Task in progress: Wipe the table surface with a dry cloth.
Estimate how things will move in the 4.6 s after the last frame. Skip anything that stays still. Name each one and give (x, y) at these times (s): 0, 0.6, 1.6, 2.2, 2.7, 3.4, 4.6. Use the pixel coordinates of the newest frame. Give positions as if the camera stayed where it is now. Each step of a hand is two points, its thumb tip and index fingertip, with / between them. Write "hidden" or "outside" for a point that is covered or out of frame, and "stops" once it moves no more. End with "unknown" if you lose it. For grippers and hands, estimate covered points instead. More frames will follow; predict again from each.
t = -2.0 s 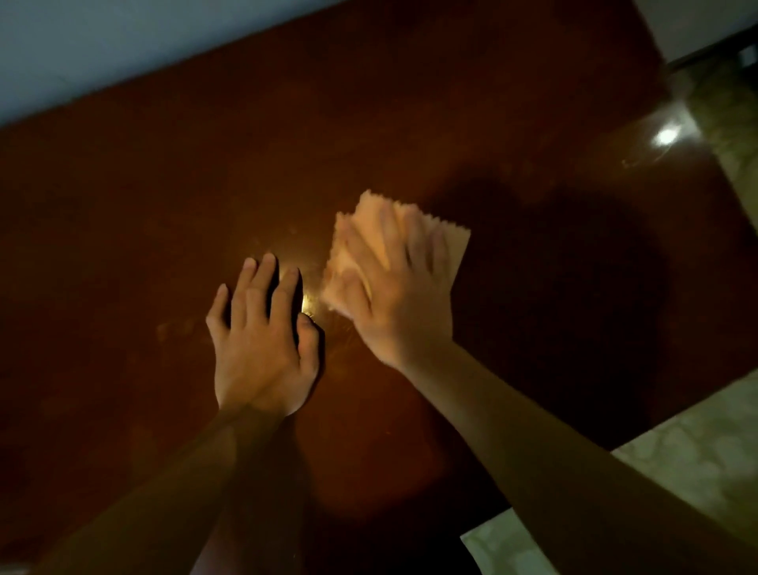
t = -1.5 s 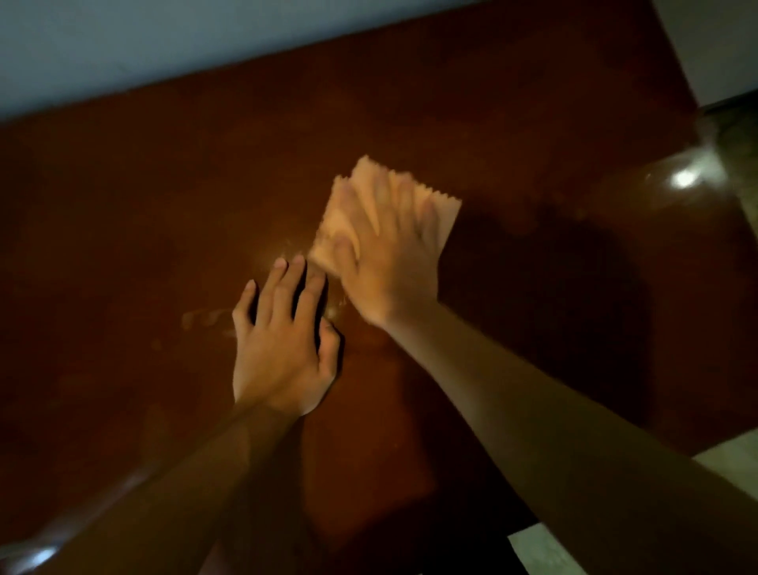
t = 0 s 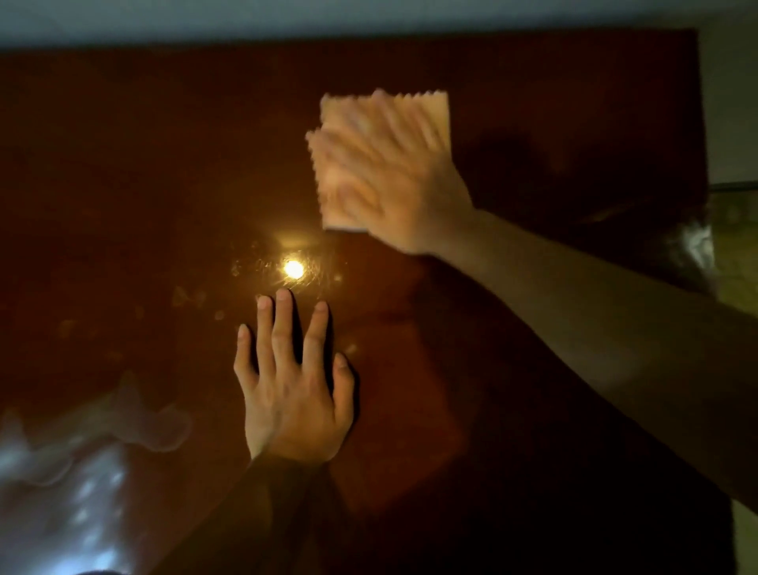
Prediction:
peach cloth with zigzag edges: (379, 159) (411, 192) (385, 499) (446, 532) (477, 510) (495, 450) (505, 249)
left hand: (334, 351)/(310, 301) (336, 349)/(313, 300) (345, 352)/(318, 303) (420, 434)/(427, 377) (419, 434)/(429, 380) (424, 439)/(432, 383) (436, 249)/(415, 206)
right hand: (339, 187)/(327, 133) (368, 215)/(369, 155) (336, 501)/(359, 441) (404, 516)/(445, 467) (434, 491)/(474, 443) (442, 447)/(474, 391) (458, 276)/(450, 221)

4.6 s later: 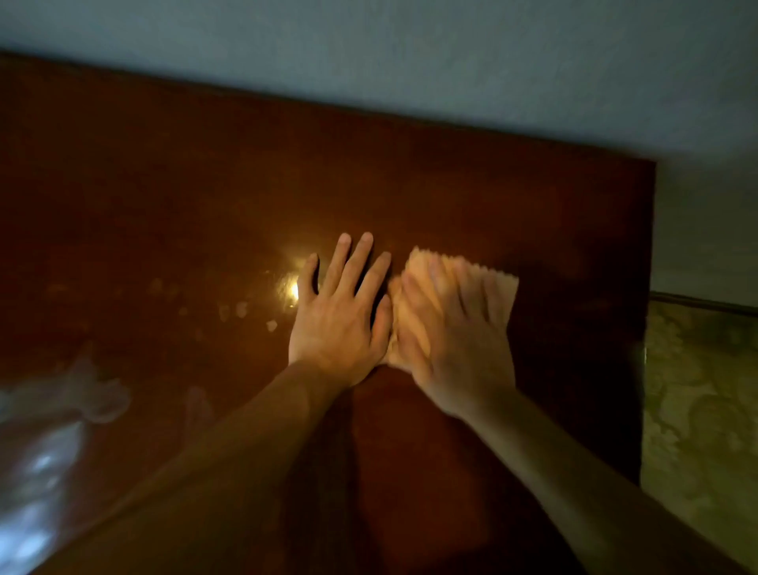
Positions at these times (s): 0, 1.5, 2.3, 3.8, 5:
peach cloth with zigzag edges: (451, 312) (576, 204) (480, 277) (543, 348) (466, 493)
left hand: (386, 297)/(380, 256) (385, 299)/(375, 256) (383, 296)/(374, 254) (421, 391)/(418, 340) (423, 394)/(422, 341)
right hand: (403, 326)/(409, 276) (539, 203)/(554, 160) (439, 280)/(458, 235) (498, 339)/(530, 292) (421, 479)/(451, 431)

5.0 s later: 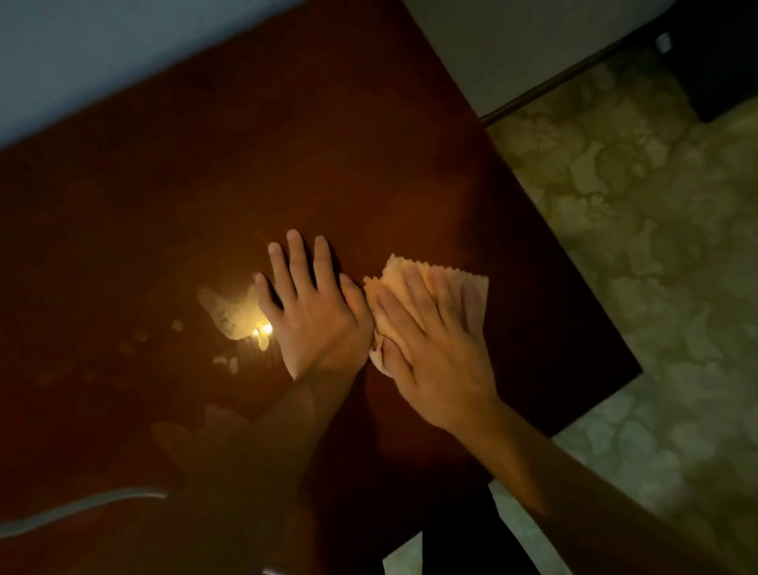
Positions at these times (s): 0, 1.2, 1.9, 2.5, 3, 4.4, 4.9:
peach cloth with zigzag edges: (426, 318) (449, 381) (585, 346) (496, 317) (294, 410) (75, 363) (69, 554)
left hand: (341, 275)/(311, 240) (349, 279)/(328, 239) (433, 344)/(428, 297) (421, 351)/(420, 309) (213, 473)/(220, 447) outside outside
right hand: (389, 337)/(384, 285) (409, 389)/(418, 334) (562, 348)/(588, 307) (457, 333)/(458, 283) (270, 455)/(241, 408) (40, 413)/(24, 362) outside/(12, 568)

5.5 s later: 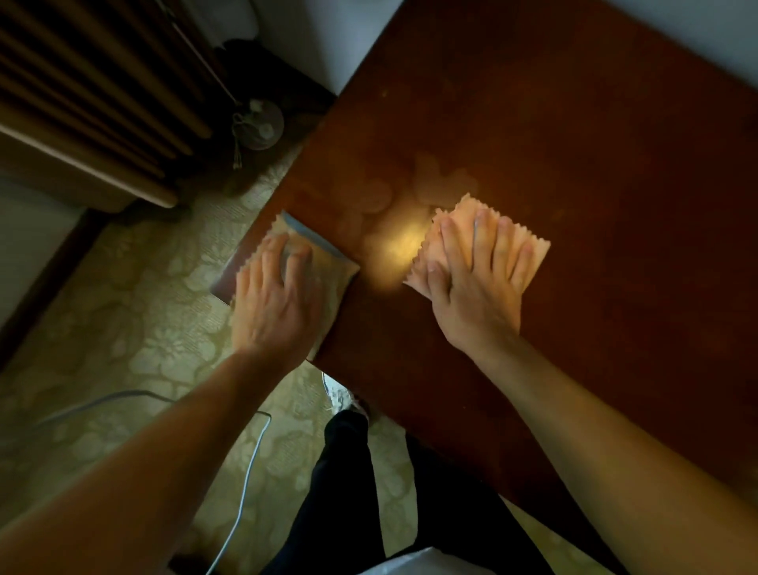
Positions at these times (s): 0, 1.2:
peach cloth with zigzag edges: (476, 255) (362, 190)
left hand: (314, 281)/(299, 253) (319, 245)/(312, 204)
right hand: (439, 265)/(453, 219) (331, 201)/(352, 152)

